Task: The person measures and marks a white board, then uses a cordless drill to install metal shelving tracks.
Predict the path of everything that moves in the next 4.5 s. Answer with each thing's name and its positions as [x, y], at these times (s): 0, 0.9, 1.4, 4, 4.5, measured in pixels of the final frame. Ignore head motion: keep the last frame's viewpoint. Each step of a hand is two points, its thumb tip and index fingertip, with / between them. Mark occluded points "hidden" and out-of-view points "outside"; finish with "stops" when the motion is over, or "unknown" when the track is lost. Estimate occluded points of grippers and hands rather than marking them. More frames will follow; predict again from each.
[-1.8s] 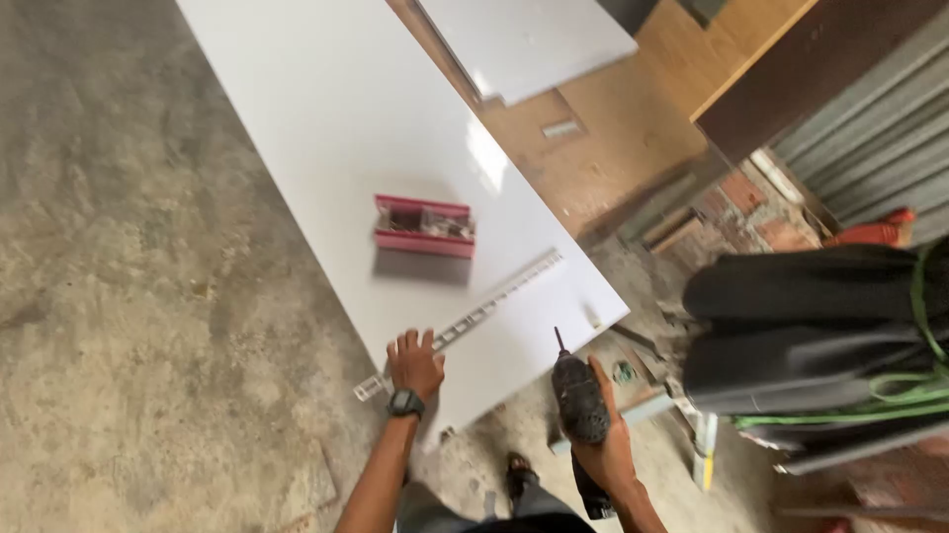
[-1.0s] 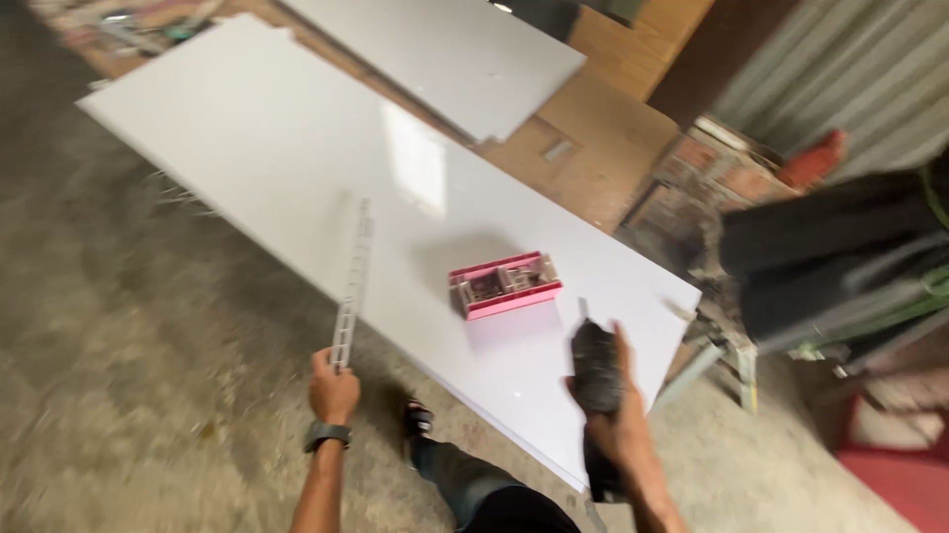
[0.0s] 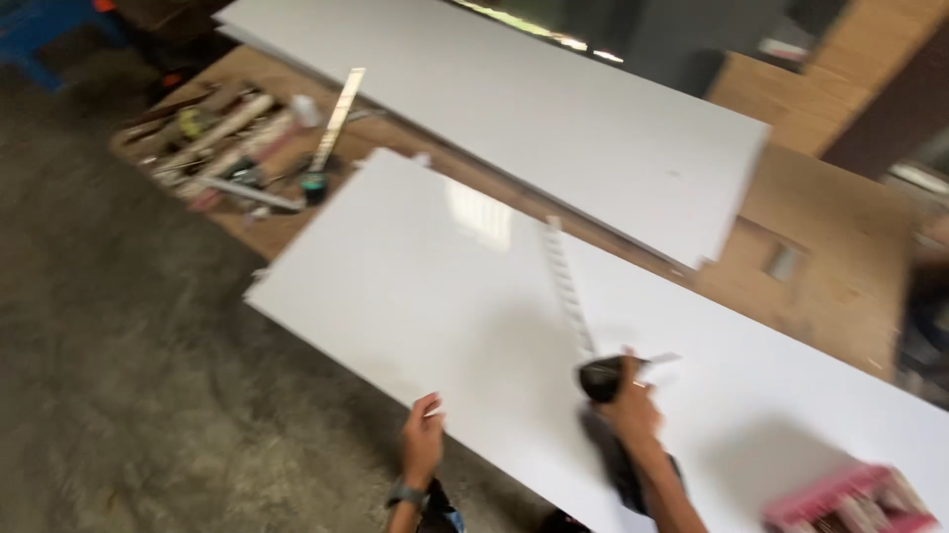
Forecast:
black cordless drill: [614, 415] [527, 313] [522, 271] stops
teal and black tape measure: [314, 187] [314, 187] [314, 187] outside [576, 498]
blue pen: hidden [259, 238] [295, 241] outside outside
left hand: [441, 411]/[436, 394] [263, 266]/[259, 260] [292, 254]/[293, 262] unknown
right hand: [595, 406]/[632, 348] [515, 308]/[573, 274] [385, 286]/[405, 249] outside outside

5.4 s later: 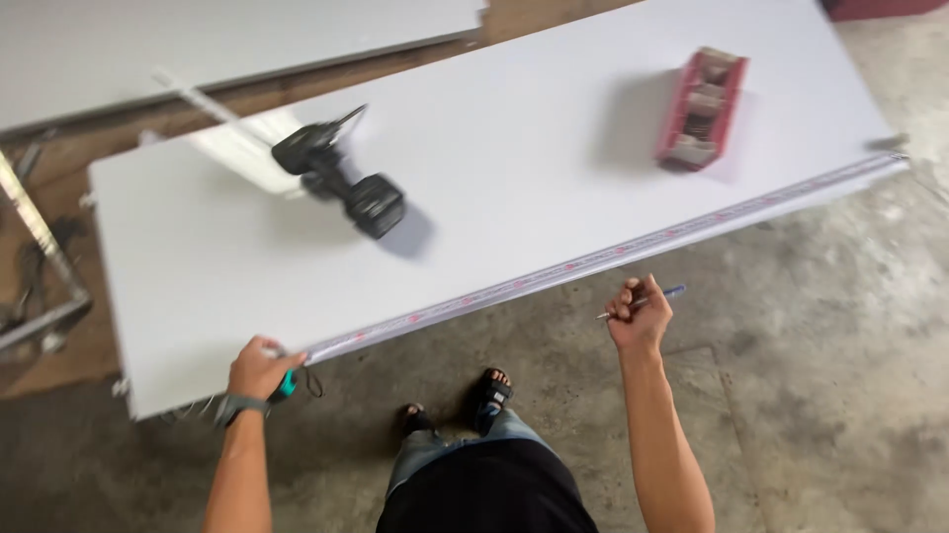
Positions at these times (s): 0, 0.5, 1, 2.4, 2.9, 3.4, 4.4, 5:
teal and black tape measure: [282, 385] [271, 371] [261, 374] [272, 371] [272, 369] [271, 378] [285, 358] [190, 277]
blue pen: [647, 301] [447, 299] [373, 311] [337, 320] [342, 314] [524, 359] [322, 272] [314, 284]
metal L-shaped try square: [52, 252] [52, 252] [52, 252] [52, 252] [52, 252] [52, 252] [52, 252] [79, 201]
left hand: [306, 358]/[278, 353] [290, 347]/[256, 346] [282, 349]/[244, 350] [280, 352]/[253, 358] [279, 349]/[252, 356] [285, 351]/[272, 358] [278, 317]/[294, 316] [160, 247]/[165, 255]
right hand: [650, 277]/[627, 283] [423, 293]/[419, 296] [346, 323]/[347, 320] [310, 331]/[317, 335] [318, 318]/[322, 320] [514, 331]/[512, 326] [300, 270]/[294, 252] [313, 277]/[321, 248]

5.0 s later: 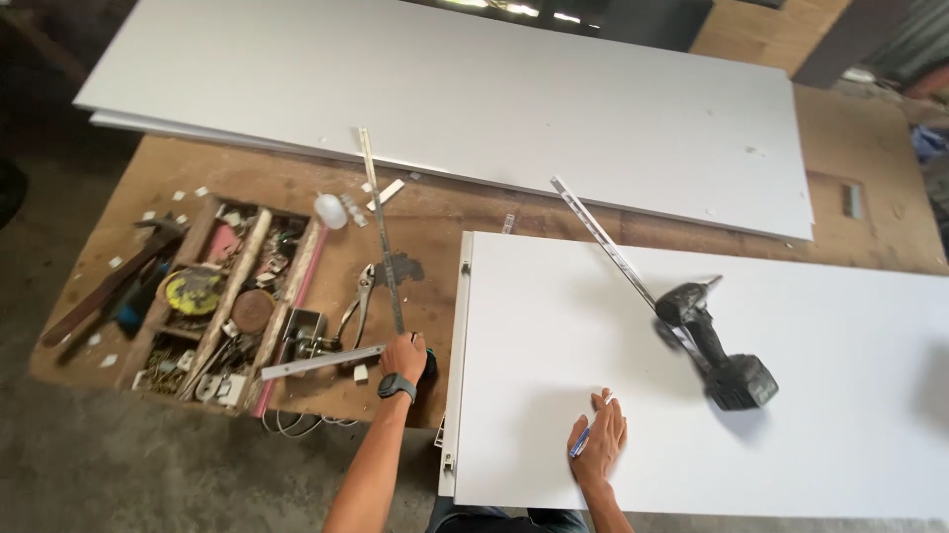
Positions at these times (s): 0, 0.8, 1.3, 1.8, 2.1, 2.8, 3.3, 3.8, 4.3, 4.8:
teal and black tape measure: [426, 366] [389, 366] stops
blue pen: [587, 431] [582, 438] outside outside [567, 517] [576, 530] [581, 532] outside outside [629, 505]
metal L-shaped try square: [393, 289] [364, 284] [547, 430] [548, 416] [515, 409] [536, 408] [539, 408] [542, 411] stops
left hand: [422, 337]/[415, 341] [362, 377]/[355, 357] [539, 528]/[541, 503] outside/[562, 512] [500, 519]/[530, 498] [506, 528]/[560, 472] [512, 532]/[563, 474] outside/[563, 473] outside/[566, 475] [513, 526]/[565, 471]
right hand: [584, 421]/[602, 397] [581, 422]/[591, 398] outside/[662, 517] [582, 518]/[573, 520] [545, 505]/[537, 512] [554, 503]/[543, 510] [560, 505]/[546, 510] [562, 507]/[549, 509] [565, 508]/[551, 510] [621, 476]/[619, 458]

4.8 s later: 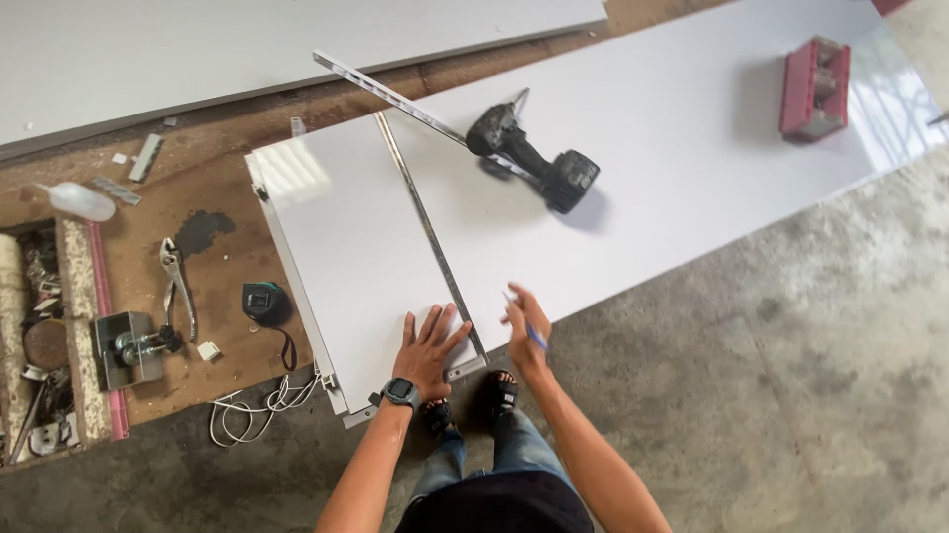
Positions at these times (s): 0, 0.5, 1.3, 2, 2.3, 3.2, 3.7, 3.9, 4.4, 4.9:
blue pen: [528, 324] [442, 129] [409, 76] [415, 94] [421, 131] [503, 273] [505, 291] [513, 314] [519, 340] [529, 315]
metal L-shaped try square: [449, 281] [451, 259] [445, 240] [445, 243] [444, 247] [452, 257] [455, 260] [456, 263] [460, 268] [291, 315]
left hand: [440, 387]/[469, 321] [429, 370]/[470, 313] [431, 366]/[474, 311] [431, 364]/[476, 311] [432, 366]/[476, 309] [440, 371]/[480, 310] [446, 372]/[481, 308] [449, 373]/[482, 308] [447, 373]/[483, 309] [311, 398]/[300, 375]
right hand: [513, 303]/[510, 290] [425, 131]/[422, 127] [396, 93]/[398, 96] [410, 117]/[409, 118] [416, 151]/[416, 149] [479, 283]/[482, 281] [484, 299]/[487, 300] [495, 321]/[498, 323] [505, 339]/[511, 347] [494, 336]/[494, 335]

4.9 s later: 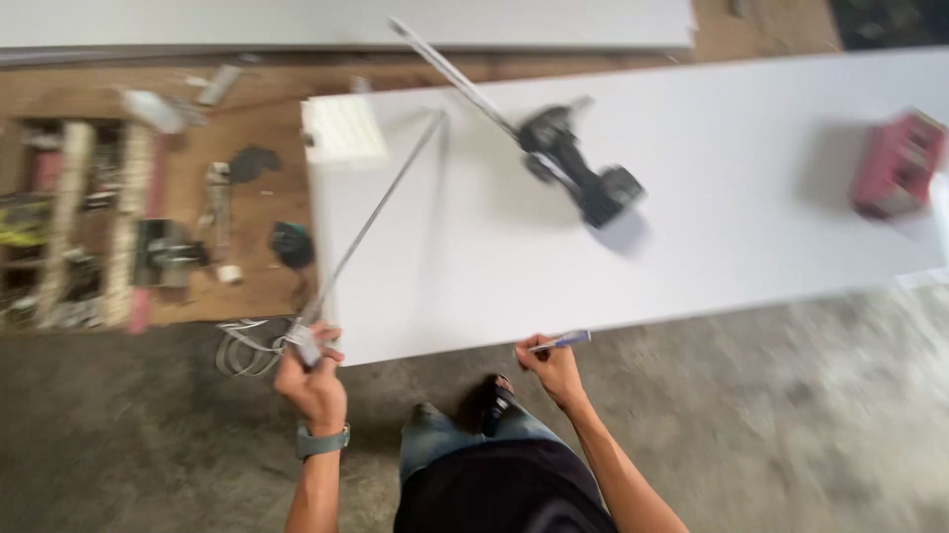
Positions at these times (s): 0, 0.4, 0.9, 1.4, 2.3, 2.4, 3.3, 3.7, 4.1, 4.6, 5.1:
black cordless drill: [575, 166] [575, 166] [575, 166] [575, 166] [575, 166] [575, 166] [575, 166] [575, 166] [575, 166] [575, 166] [635, 199]
white slotted shelving track: [480, 101] [480, 101] [480, 101] [480, 101] [509, 125] [509, 140] [457, 230] [476, 237] [469, 245] [455, 246] [455, 246]
blue pen: [558, 342] [335, 302] [322, 244] [309, 188] stops
metal L-shaped try square: [344, 259] [208, 220] [312, 122] [327, 128] stops
small white plastic fitting: hidden hidden hidden hidden hidden hidden hidden [165, 145] [172, 156] [281, 237] [435, 279]
left hand: [331, 345]/[329, 319] [233, 301]/[212, 276] [309, 211]/[313, 192] [239, 213]/[241, 195] [229, 254]/[221, 235] [193, 271]/[182, 254] [183, 167]/[184, 144] [159, 139]/[168, 146] [158, 150]/[173, 148] [269, 235]/[280, 216] [422, 272]/[433, 260]
right hand: [516, 351]/[516, 351] [329, 332]/[336, 347] [350, 250]/[359, 263] [438, 191]/[436, 178] [562, 230]/[573, 194] [552, 211]/[572, 177] [494, 273]/[504, 263] [496, 284]/[517, 274] [480, 289]/[508, 270] [563, 247]/[600, 219] [612, 219]/[636, 156]

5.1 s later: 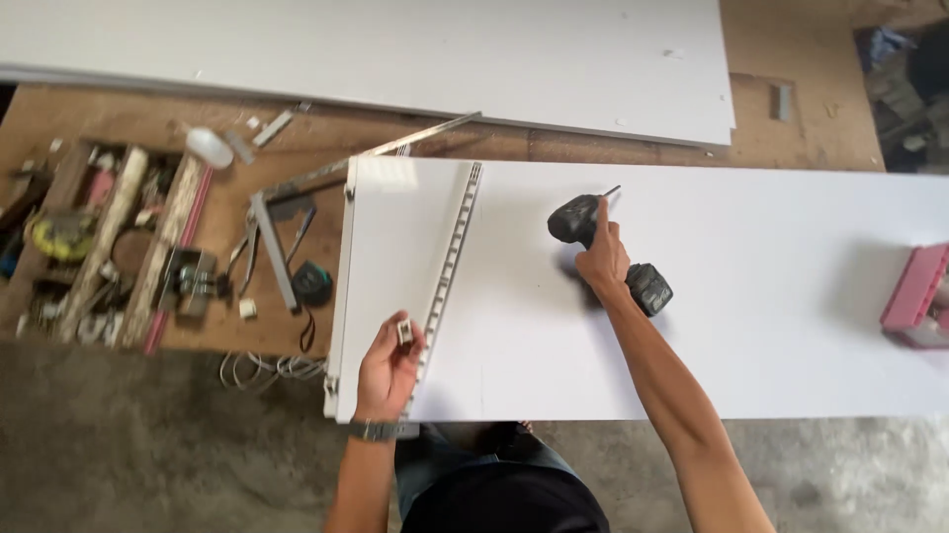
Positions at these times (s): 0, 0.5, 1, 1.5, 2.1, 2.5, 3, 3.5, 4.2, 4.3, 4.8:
black cordless drill: [602, 249] [591, 426] [582, 430] [591, 430] [587, 431] [573, 423] [561, 419] [563, 421] [667, 407] [679, 398] [702, 347]
white slotted shelving track: [443, 289] [443, 289] [443, 289] [443, 289] [443, 289] [443, 289] [443, 289] [443, 289] [443, 289] [443, 289] [415, 297]
small white plastic fitting: [405, 332] [450, 318] [462, 326] [475, 330] [460, 345] [477, 327] [490, 312] [491, 299] [484, 317] [483, 319] [480, 329]
left hand: [392, 325]/[404, 312] [437, 314]/[447, 308] [452, 330]/[461, 322] [473, 338]/[475, 330] [456, 353]/[460, 346] [469, 334]/[473, 327] [476, 312]/[487, 306] [475, 296]/[484, 286] [537, 290]/[509, 306] [521, 281]/[493, 294] [377, 397]/[343, 396]
right hand: [586, 262]/[607, 201] [557, 424]/[565, 354] [550, 424]/[554, 353] [577, 407]/[545, 382] [564, 428]/[530, 378] [560, 414]/[539, 382] [558, 412]/[540, 375] [563, 415]/[553, 374] [685, 392]/[659, 364] [694, 376]/[669, 350] [700, 336]/[687, 303]

